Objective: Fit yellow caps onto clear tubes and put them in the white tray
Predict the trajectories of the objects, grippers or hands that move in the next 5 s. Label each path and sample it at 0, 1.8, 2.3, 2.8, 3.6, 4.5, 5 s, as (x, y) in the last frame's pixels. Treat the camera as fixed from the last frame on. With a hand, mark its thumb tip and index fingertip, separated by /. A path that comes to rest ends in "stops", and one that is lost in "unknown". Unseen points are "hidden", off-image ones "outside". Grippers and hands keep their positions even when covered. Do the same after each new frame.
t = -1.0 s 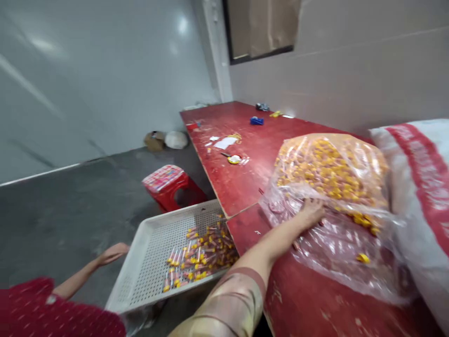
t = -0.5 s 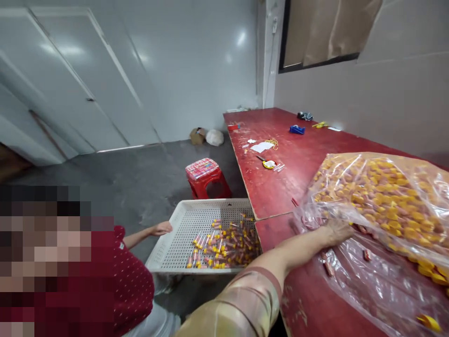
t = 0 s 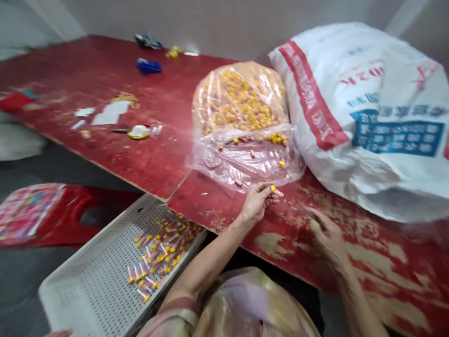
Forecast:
yellow cap with pink insert: hidden hidden hidden (251, 173) (284, 220) hidden hidden
left hand: (274, 186)/(273, 186) (208, 192)/(206, 202) (239, 141)/(241, 142) (257, 171)/(251, 173) (290, 221)/(292, 209) unknown

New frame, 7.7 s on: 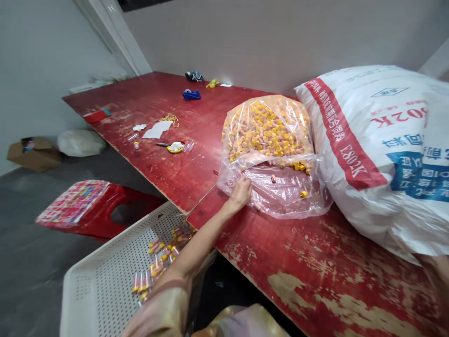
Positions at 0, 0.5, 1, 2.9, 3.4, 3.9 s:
yellow cap with pink insert: hidden hidden hidden (263, 165) (265, 177) (326, 268)
clear tube: hidden hidden hidden hidden (448, 257) (351, 275)
left hand: (251, 185)/(253, 187) (258, 165)/(258, 167) (299, 223)/(292, 225) (263, 175)/(265, 173) (266, 178)/(268, 176) (333, 268)/(322, 262)

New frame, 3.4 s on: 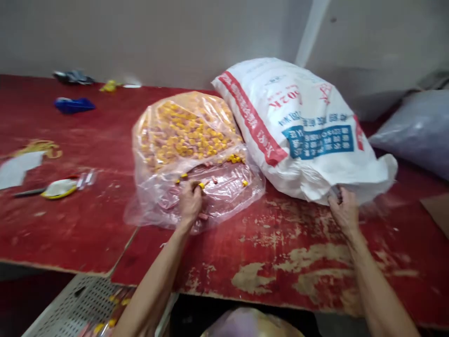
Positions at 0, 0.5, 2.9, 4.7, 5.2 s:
yellow cap with pink insert: (202, 185) (269, 251) hidden hidden hidden
clear tube: (337, 194) (288, 243) hidden hidden hidden
left hand: (204, 186)/(205, 183) (272, 249)/(267, 245) (198, 185)/(200, 182) (114, 327)/(117, 331) (191, 182)/(194, 178)
right hand: (334, 202)/(335, 199) (284, 251)/(289, 237) unknown

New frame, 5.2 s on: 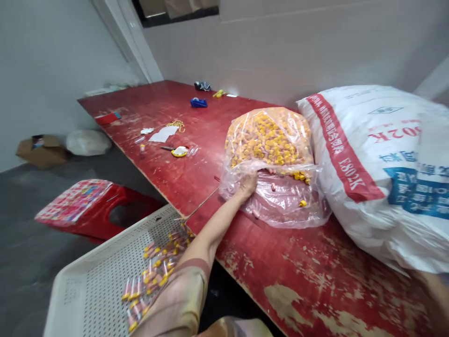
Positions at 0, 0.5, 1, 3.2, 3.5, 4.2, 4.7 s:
yellow cap with pink insert: hidden (267, 190) (320, 264) hidden hidden hidden hidden
clear tube: hidden hidden hidden hidden (389, 298) (327, 263) (321, 257)
left hand: (254, 178)/(257, 176) (269, 194)/(271, 190) (320, 266)/(326, 262) (262, 180)/(266, 181) (272, 168)/(273, 169) (269, 176)/(271, 171) (281, 183)/(276, 178)

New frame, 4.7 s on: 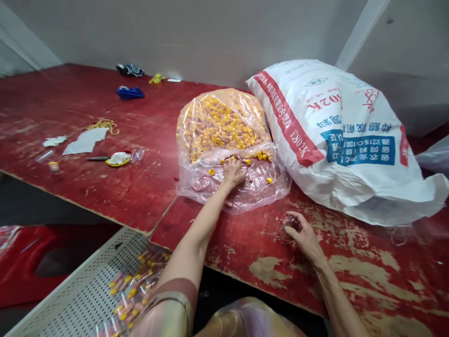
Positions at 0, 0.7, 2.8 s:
left hand: (246, 167)/(242, 164) (277, 212)/(273, 211) (234, 160)/(238, 160)
right hand: (286, 226)/(287, 213) (292, 220)/(292, 213) (352, 218)/(358, 205)

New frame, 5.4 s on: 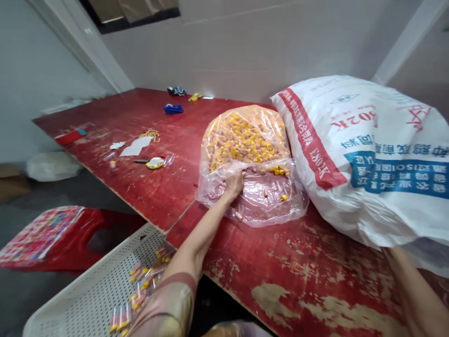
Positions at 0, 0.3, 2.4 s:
left hand: (243, 176)/(245, 174) (261, 205)/(255, 200) (175, 274)/(169, 290)

